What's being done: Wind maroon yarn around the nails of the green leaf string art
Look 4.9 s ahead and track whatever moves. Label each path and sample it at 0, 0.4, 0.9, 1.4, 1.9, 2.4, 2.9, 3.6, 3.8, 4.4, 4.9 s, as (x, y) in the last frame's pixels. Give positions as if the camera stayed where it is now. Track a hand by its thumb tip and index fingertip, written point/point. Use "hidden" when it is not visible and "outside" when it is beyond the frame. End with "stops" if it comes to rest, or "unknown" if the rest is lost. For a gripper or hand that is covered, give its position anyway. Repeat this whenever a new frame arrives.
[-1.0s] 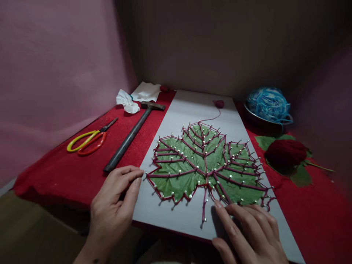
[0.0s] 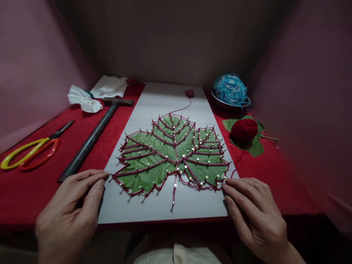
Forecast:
small ball of maroon yarn with loose strand: (190, 94) (190, 94) (190, 94) (190, 94) (188, 94) (198, 89) (194, 96) stops
left hand: (102, 181)/(107, 176) (105, 183)/(109, 176) (104, 183)/(108, 174) (94, 165)/(97, 149) (130, 112)/(131, 111) (138, 122)/(139, 123) stops
right hand: (232, 199)/(224, 188) (231, 202)/(233, 171) (220, 206)/(227, 170) (222, 138)/(218, 114) (185, 95)/(187, 91) (194, 92)/(196, 88) (175, 111)/(174, 113) (175, 105)/(174, 105) (174, 106)/(173, 104) (171, 109)/(173, 110) (169, 108)/(173, 110)

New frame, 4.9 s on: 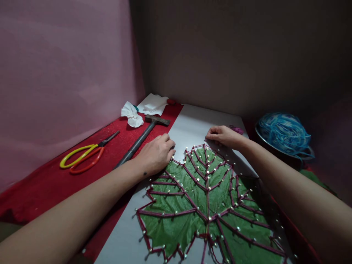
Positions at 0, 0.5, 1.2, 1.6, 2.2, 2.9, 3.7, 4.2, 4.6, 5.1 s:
right hand: (206, 137)/(208, 140) (208, 138)/(210, 140) (208, 146)/(205, 150) (214, 139)/(210, 140) (209, 136)/(206, 137) (214, 149)/(205, 149) (214, 150)/(208, 151) (214, 150)/(210, 152) (209, 150)/(206, 152) (217, 151)/(208, 150)

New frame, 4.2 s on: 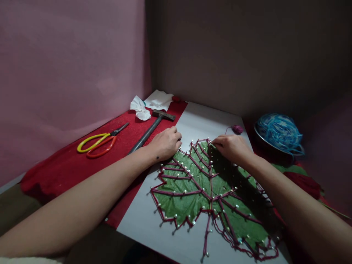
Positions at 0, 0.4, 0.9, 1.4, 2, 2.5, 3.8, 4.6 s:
left hand: (180, 141)/(180, 141) (180, 141)/(180, 141) (180, 141)/(180, 141) (180, 141)/(180, 141) (180, 142)/(180, 141) (181, 142)/(180, 141) (181, 141)/(180, 141) (209, 149)/(211, 147)
right hand: (216, 144)/(212, 146) (212, 143)/(208, 145) (218, 145)/(211, 144) (220, 147)/(210, 148) (218, 151)/(215, 152) (216, 150)/(213, 155) (218, 154)/(215, 157) (220, 157)/(215, 159)

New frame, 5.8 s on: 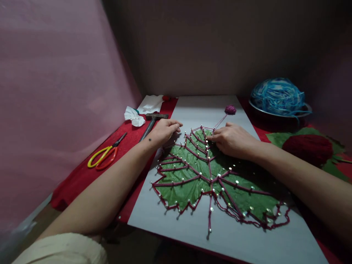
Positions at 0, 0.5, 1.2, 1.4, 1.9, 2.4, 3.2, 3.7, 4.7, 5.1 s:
small ball of maroon yarn with loose strand: (230, 110) (231, 110) (227, 112) (225, 113) (215, 116) (215, 116) (217, 115) (218, 114) (220, 113) (218, 116)
left hand: (181, 126)/(185, 127) (184, 131)/(187, 133) (185, 139)/(198, 136) (185, 140)/(200, 135) (187, 141)/(198, 137) (188, 140)/(197, 136) (200, 147)/(207, 143) (200, 147)/(207, 142) (204, 148)/(207, 139) (204, 148)/(207, 139)
right hand: (217, 141)/(209, 143) (217, 141)/(209, 143) (215, 139)/(209, 141) (215, 139)/(209, 141) (211, 140)/(209, 143) (206, 134)/(204, 136) (214, 144)/(210, 149) (215, 144)/(211, 148) (214, 145)/(212, 149) (215, 140)/(216, 145)

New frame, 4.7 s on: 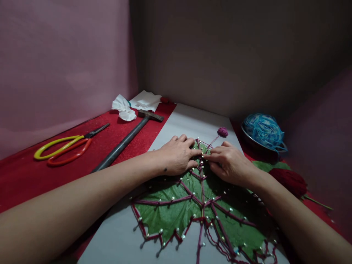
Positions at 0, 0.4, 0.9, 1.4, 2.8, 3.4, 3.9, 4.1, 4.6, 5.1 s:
right hand: (210, 163)/(207, 166) (213, 158)/(212, 163) (217, 151)/(216, 155) (212, 147)/(211, 150) (213, 148)/(210, 150) (206, 148)/(203, 149) (217, 153)/(205, 155) (217, 154)/(205, 156) (219, 154)/(206, 154) (216, 144)/(211, 149)

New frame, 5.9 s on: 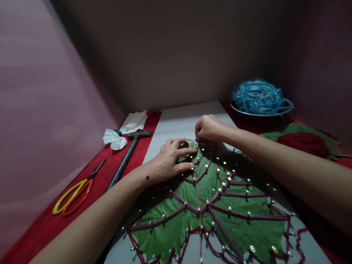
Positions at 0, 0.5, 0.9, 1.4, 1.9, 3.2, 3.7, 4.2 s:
small ball of maroon yarn with loose strand: hidden (203, 128) (202, 128) (201, 128) (199, 129) (200, 130) (202, 136) hidden
left hand: (194, 167)/(198, 152) (196, 167)/(198, 152) (196, 168)/(198, 153) (196, 168)/(198, 153) (197, 167)/(199, 153) (197, 167)/(200, 153) (195, 167)/(199, 150) (193, 166)/(193, 142)
right hand: (201, 135)/(197, 138) (206, 141)/(202, 146) (205, 143)/(206, 149) (205, 145)/(203, 148) (205, 146)/(206, 153) (206, 145)/(205, 150) (202, 150)/(200, 152) (195, 148)/(198, 151)

